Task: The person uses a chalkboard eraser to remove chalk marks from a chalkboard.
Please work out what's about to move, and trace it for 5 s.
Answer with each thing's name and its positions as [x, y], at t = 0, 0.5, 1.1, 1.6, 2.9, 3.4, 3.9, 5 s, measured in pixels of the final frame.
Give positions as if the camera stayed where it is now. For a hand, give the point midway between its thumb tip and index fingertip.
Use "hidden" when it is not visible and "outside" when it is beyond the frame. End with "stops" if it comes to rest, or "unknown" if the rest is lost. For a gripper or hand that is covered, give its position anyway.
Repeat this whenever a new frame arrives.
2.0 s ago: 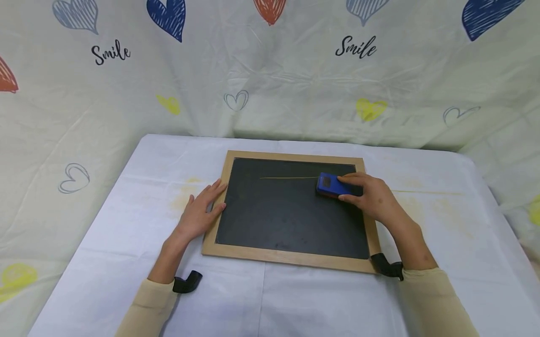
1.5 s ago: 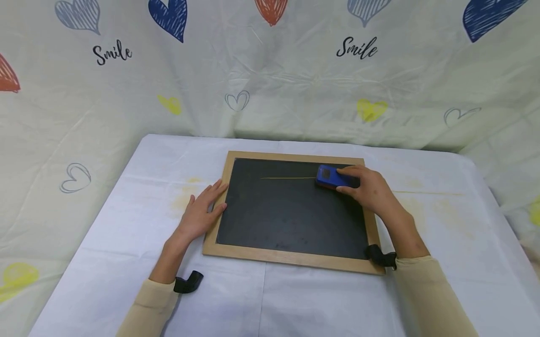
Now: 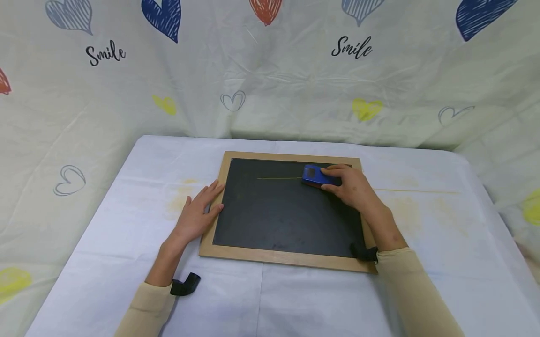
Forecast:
blue chalkboard eraser: [321, 177] [310, 177] [300, 178] [292, 179] [273, 179] [263, 179] [256, 179] [256, 179]
right hand: [330, 177] [319, 178] [308, 178] [300, 178] [280, 179] [269, 179] [261, 180] [263, 180]

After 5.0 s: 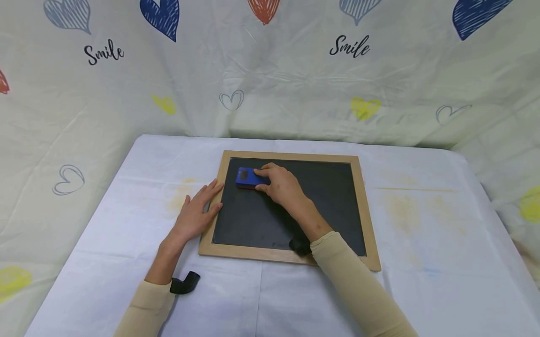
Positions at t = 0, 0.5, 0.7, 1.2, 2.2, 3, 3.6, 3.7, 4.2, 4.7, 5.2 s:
blue chalkboard eraser: [255, 178] [264, 177] [272, 176] [286, 175] [309, 176] [321, 176] [330, 177] [330, 177] [330, 177] [329, 176] [343, 172]
right hand: [261, 179] [272, 178] [279, 177] [295, 176] [318, 175] [332, 176] [340, 176] [340, 176] [340, 176] [340, 176] [355, 173]

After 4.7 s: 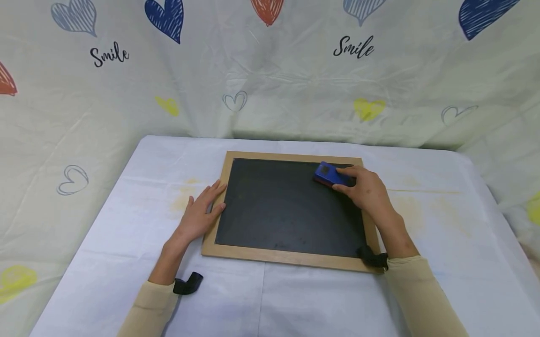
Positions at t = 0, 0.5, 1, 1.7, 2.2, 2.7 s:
blue chalkboard eraser: [332, 177] [347, 174] [376, 175] [406, 184] [423, 183] hidden
right hand: [344, 177] [358, 175] [386, 177] [417, 184] [436, 183] unknown

